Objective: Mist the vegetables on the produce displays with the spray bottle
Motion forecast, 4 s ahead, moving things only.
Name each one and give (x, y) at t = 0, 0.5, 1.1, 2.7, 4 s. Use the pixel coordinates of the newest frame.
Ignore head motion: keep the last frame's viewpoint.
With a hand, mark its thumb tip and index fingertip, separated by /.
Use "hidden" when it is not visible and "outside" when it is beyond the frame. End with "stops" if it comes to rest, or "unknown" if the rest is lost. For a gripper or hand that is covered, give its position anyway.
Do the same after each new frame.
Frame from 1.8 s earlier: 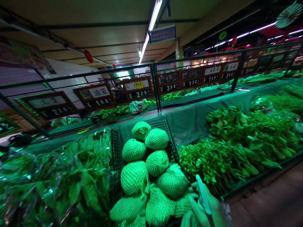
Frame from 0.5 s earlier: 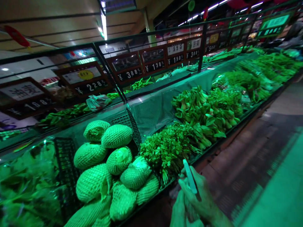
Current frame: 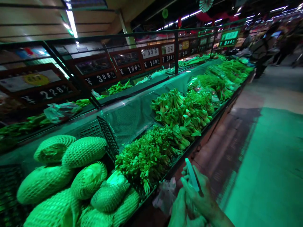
clear spray bottle with white trigger head: (192, 191) (195, 150) (200, 127) (203, 119) (223, 115)
left hand: (206, 211)/(194, 183) (209, 165)/(196, 147) (213, 138)/(198, 126) (219, 126)/(203, 123) (241, 121)/(223, 123)
right hand: (184, 177)/(183, 171) (186, 143)/(187, 140) (191, 123)/(192, 120) (194, 118)/(191, 112) (215, 112)/(214, 110)

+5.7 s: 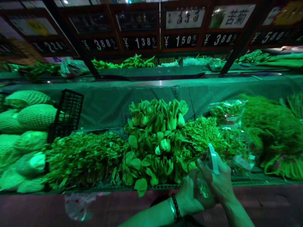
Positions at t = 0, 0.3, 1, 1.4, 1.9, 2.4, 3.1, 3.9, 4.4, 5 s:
clear spray bottle with white trigger head: (208, 175) (208, 164) (251, 183) (284, 199) (297, 207) outside (297, 181) (292, 175) (294, 153) outside
right hand: (198, 159)/(202, 156) (198, 149)/(202, 141) (240, 166)/(238, 155) (269, 182)/(263, 162) (286, 194)/(279, 168) (292, 181)/(289, 160) (285, 163)/(283, 154) (280, 159)/(282, 146) (288, 137)/(294, 124) outside

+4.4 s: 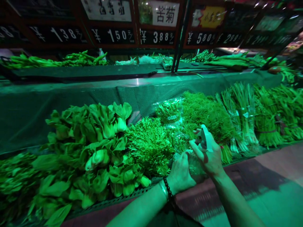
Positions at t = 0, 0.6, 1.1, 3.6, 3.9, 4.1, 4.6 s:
clear spray bottle with white trigger head: (199, 154) (215, 164) (258, 186) (298, 129) outside outside outside
left hand: (207, 181)/(196, 156) (223, 188)/(214, 163) (265, 217)/(252, 196) unknown
right hand: (191, 141)/(198, 127) (210, 151)/(211, 145) (258, 171)/(255, 164) (290, 124)/(288, 118) outside outside outside

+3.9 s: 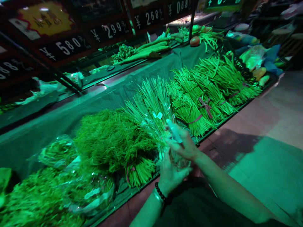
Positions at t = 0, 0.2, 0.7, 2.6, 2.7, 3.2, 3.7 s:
clear spray bottle with white trigger head: (177, 147) (195, 140) (208, 145) (216, 145) (219, 143) (230, 133) (236, 132)
right hand: (166, 139)/(164, 130) (183, 132)/(185, 125) (195, 135)/(201, 119) (208, 131)/(215, 115) (210, 130)/(216, 115) (222, 122)/(221, 114) (226, 122)/(220, 116)

